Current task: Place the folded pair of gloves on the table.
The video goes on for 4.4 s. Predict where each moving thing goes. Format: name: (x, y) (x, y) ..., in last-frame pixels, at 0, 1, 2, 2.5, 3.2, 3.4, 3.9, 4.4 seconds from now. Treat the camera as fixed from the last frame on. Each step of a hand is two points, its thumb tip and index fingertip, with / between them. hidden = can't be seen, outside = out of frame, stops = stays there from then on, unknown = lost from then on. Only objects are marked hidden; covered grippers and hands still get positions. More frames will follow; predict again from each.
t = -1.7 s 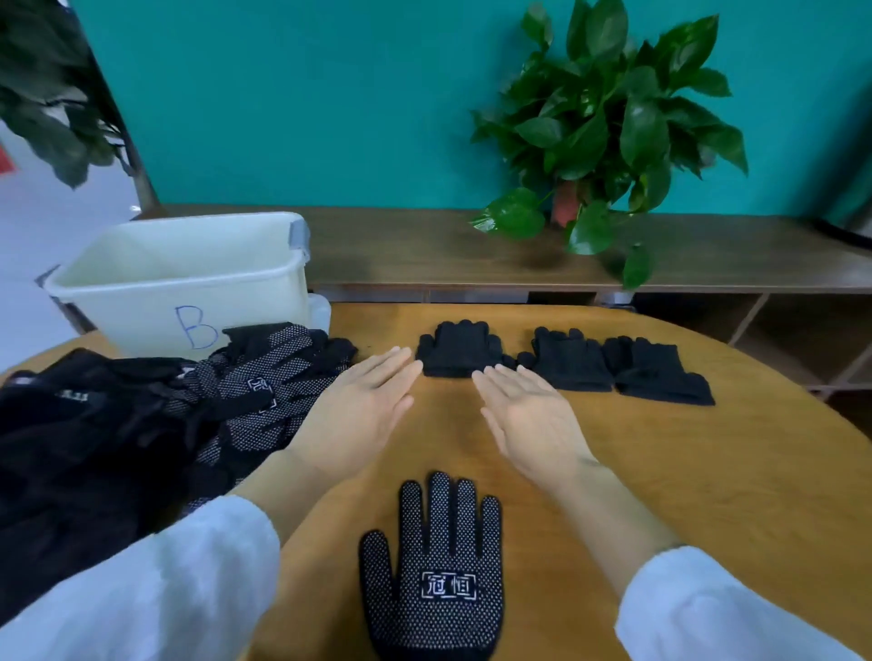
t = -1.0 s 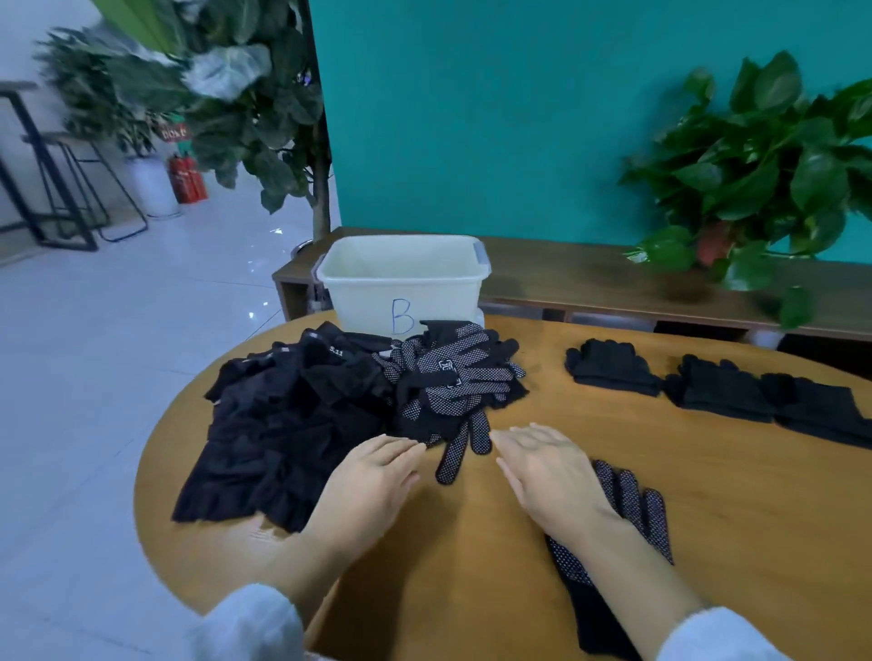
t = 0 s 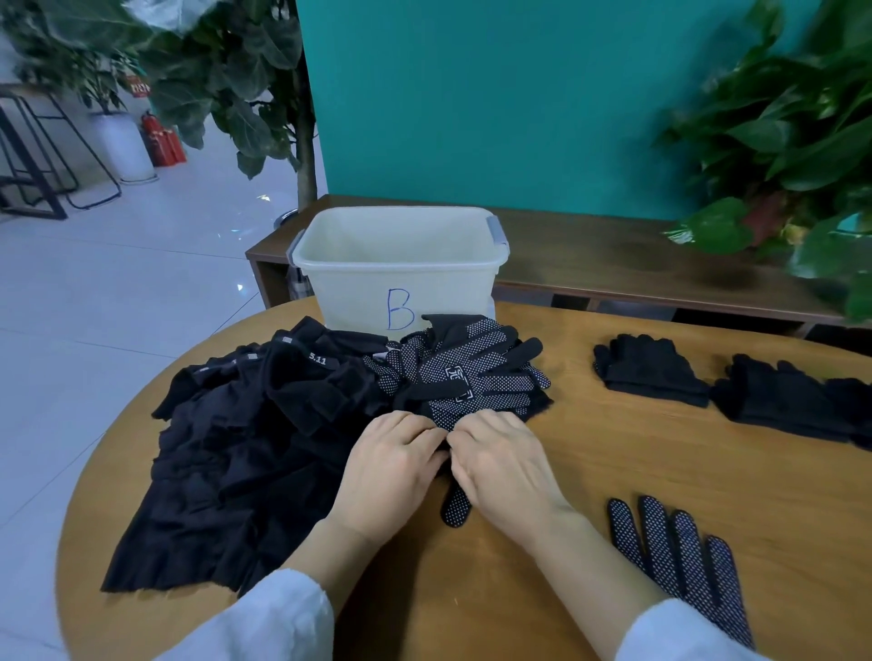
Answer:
black dotted work glove: (450, 461) (469, 420) (648, 485) (744, 491) outside outside outside outside
left hand: (445, 444)/(443, 440) (437, 328)/(446, 362) (590, 368)/(561, 390) (682, 390)/(672, 354) outside outside outside outside
right hand: (455, 447)/(457, 454) (504, 331)/(517, 330) (666, 379)/(710, 409) (761, 393)/(774, 397) outside outside outside unknown

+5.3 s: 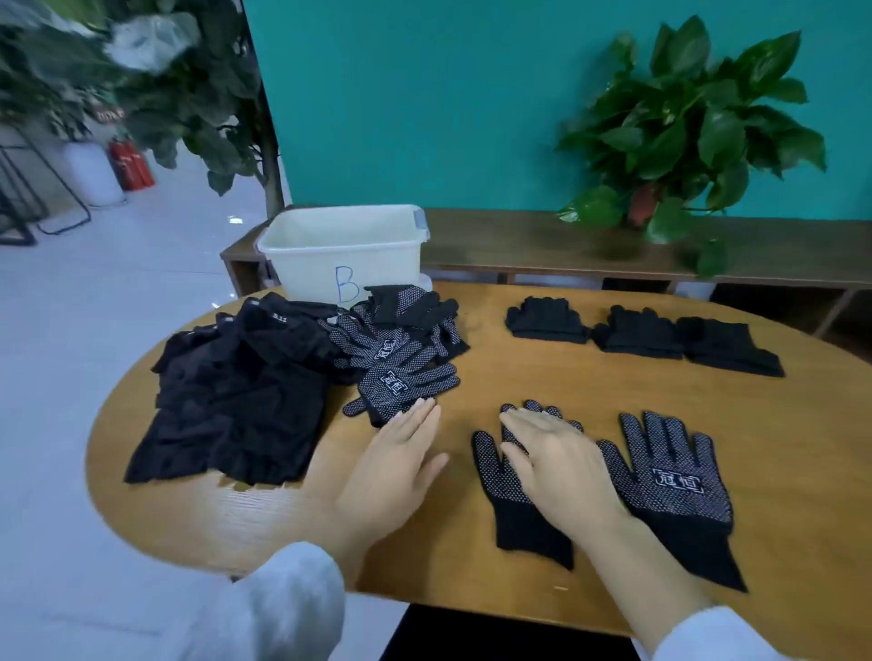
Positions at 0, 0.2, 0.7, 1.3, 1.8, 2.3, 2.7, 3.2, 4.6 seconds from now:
black dotted work glove: (395, 384) (395, 384) (395, 384) (394, 392) (408, 387) (436, 394) (462, 408) (494, 362) (666, 377)
left hand: (448, 449)/(438, 406) (379, 435)/(373, 402) (350, 426)/(354, 393) (380, 445)/(370, 379) (389, 352)/(355, 391) (414, 337)/(410, 383) (443, 339)/(439, 362) (492, 340)/(514, 324) (664, 337)/(652, 344)
right hand: (510, 459)/(511, 439) (435, 454)/(433, 428) (372, 422)/(371, 426) (402, 386)/(394, 395) (422, 353)/(417, 366) (457, 341)/(462, 363) (488, 341)/(483, 348) (527, 347)/(507, 328) (701, 342)/(715, 361)

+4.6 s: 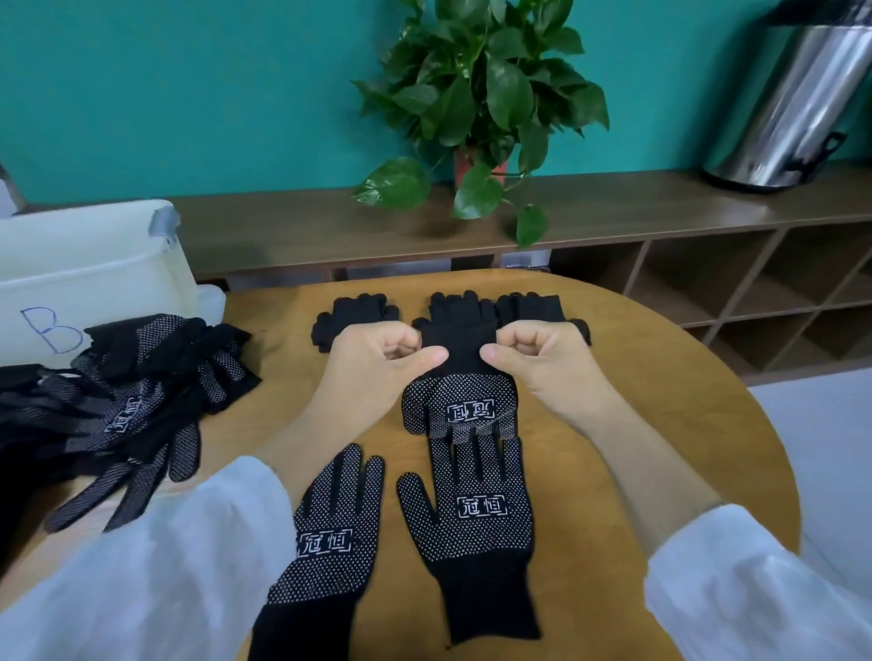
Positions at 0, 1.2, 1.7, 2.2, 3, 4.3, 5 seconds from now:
black dotted work glove: (477, 521) hidden hidden hidden hidden hidden (484, 470)
black dotted work glove: (463, 388) (471, 510) (475, 519) (462, 513) (477, 500) (485, 511) (484, 464)
left hand: (441, 352)/(428, 362) (439, 593)/(458, 584) (449, 547)/(475, 501) (459, 554)/(435, 460) (479, 528)/(441, 420) (456, 600)/(460, 538) (456, 493)/(443, 475)
right hand: (482, 350)/(497, 370) (522, 595)/(484, 562) (501, 537)/(487, 502) (474, 525)/(484, 468) (501, 478)/(501, 409) (537, 570)/(513, 525) (511, 484)/(524, 472)

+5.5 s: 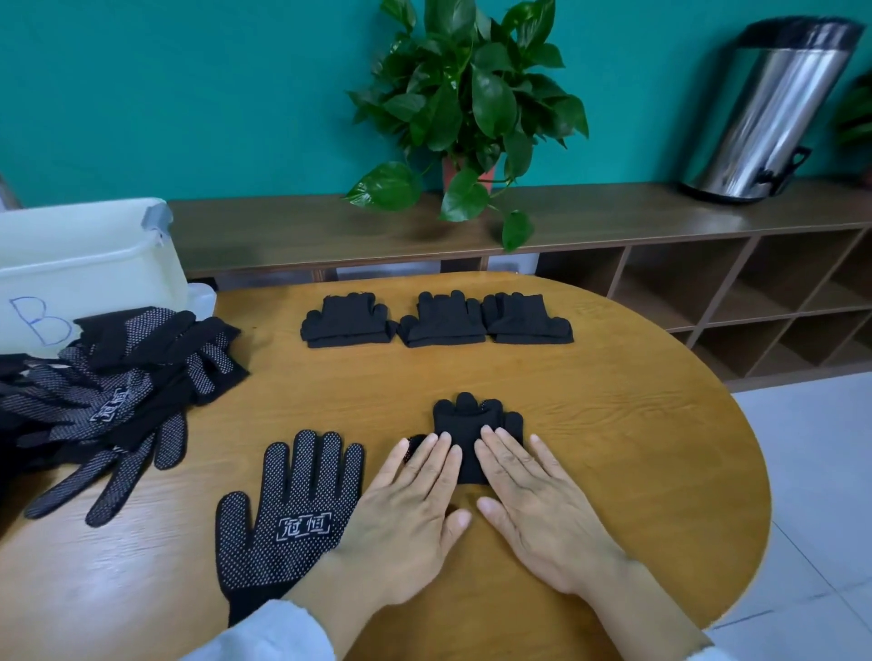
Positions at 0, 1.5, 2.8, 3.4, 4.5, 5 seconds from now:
black dotted work glove: (466, 439) (510, 391) stops
black dotted work glove: (466, 433) (510, 388) stops
black dotted work glove: (106, 408) (106, 408) (109, 401) (61, 481) (0, 634) outside
left hand: (471, 510)/(462, 437) (97, 545)/(128, 522) (135, 418)/(142, 424) (111, 548)/(135, 520) outside outside
right hand: (481, 489)/(483, 443) (259, 451)/(286, 436) (164, 414)/(177, 425) (113, 520)/(140, 529) (61, 658)/(60, 636) outside

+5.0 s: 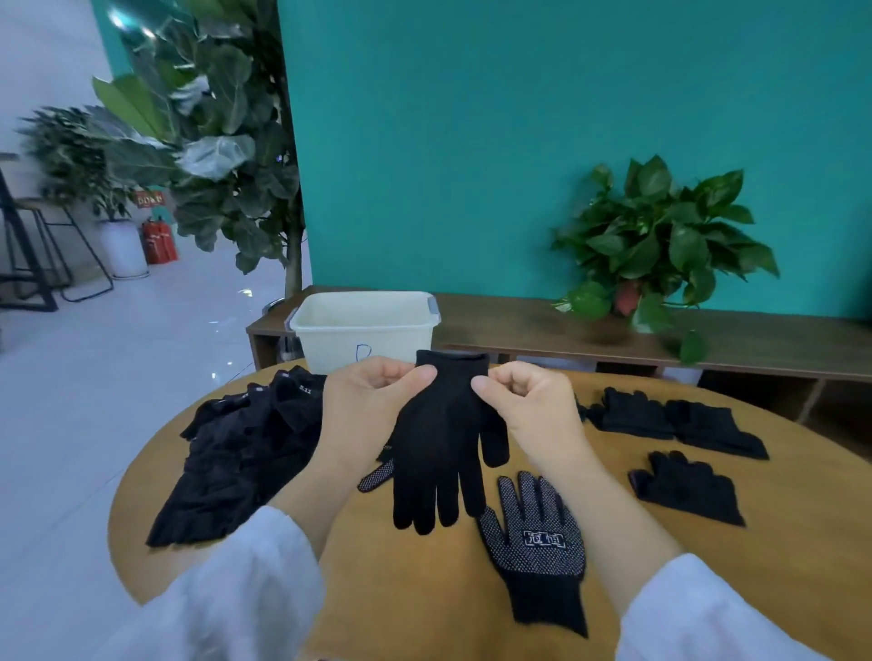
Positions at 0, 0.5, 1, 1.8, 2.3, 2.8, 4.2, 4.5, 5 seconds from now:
black dotted work glove: (444, 433) (498, 434) (525, 398) (554, 418) (546, 427) (546, 390) (545, 536) stops
left hand: (429, 369)/(424, 374) (480, 352)/(471, 361) (515, 363)/(526, 366) (529, 381)/(526, 382) (523, 398)/(520, 403) (526, 364)/(523, 368) (510, 573)/(525, 569) (509, 575)/(526, 575) (513, 580)/(525, 582)
right hand: (473, 381)/(476, 391) (520, 367)/(530, 382) (540, 378)/(527, 369) (570, 387)/(567, 391) (561, 406)/(566, 420) (562, 371)/(565, 385) (583, 607)/(562, 579) (582, 576)/(565, 581) (583, 581)/(564, 589)

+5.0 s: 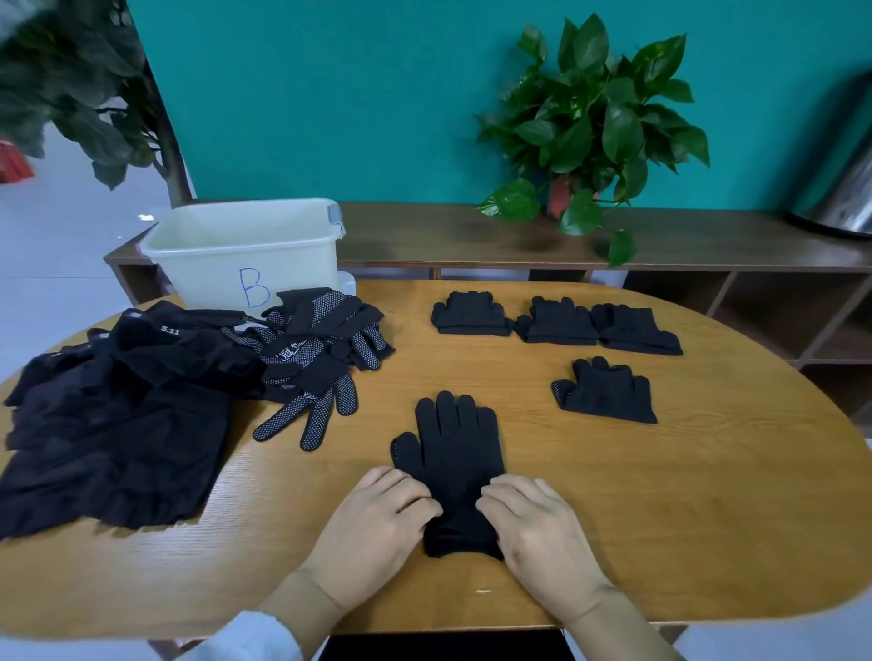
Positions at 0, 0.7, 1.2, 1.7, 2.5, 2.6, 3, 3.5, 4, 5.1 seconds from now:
black dotted work glove: hidden hidden hidden hidden hidden hidden (461, 450) (460, 445) (464, 437) (479, 399)
black dotted work glove: (455, 473) (454, 481) (454, 473) (457, 479) (456, 481) (456, 481) (461, 447) (461, 439) (465, 431) (481, 390)
left hand: (425, 516)/(440, 514) (454, 443)/(452, 395) (436, 452)/(425, 405) (437, 552)/(436, 474) (443, 562)/(442, 506) (445, 583)/(437, 483) (434, 463)/(425, 431) (427, 445)/(422, 428) (447, 492)/(446, 455) (475, 423)/(477, 405)
right hand: (498, 506)/(480, 514) (446, 432)/(454, 395) (472, 449)/(478, 400) (503, 504)/(503, 457) (498, 540)/(476, 496) (497, 532)/(477, 494) (487, 457)/(493, 446) (487, 446)/(496, 437) (475, 477)/(468, 444) (500, 442)/(487, 396)

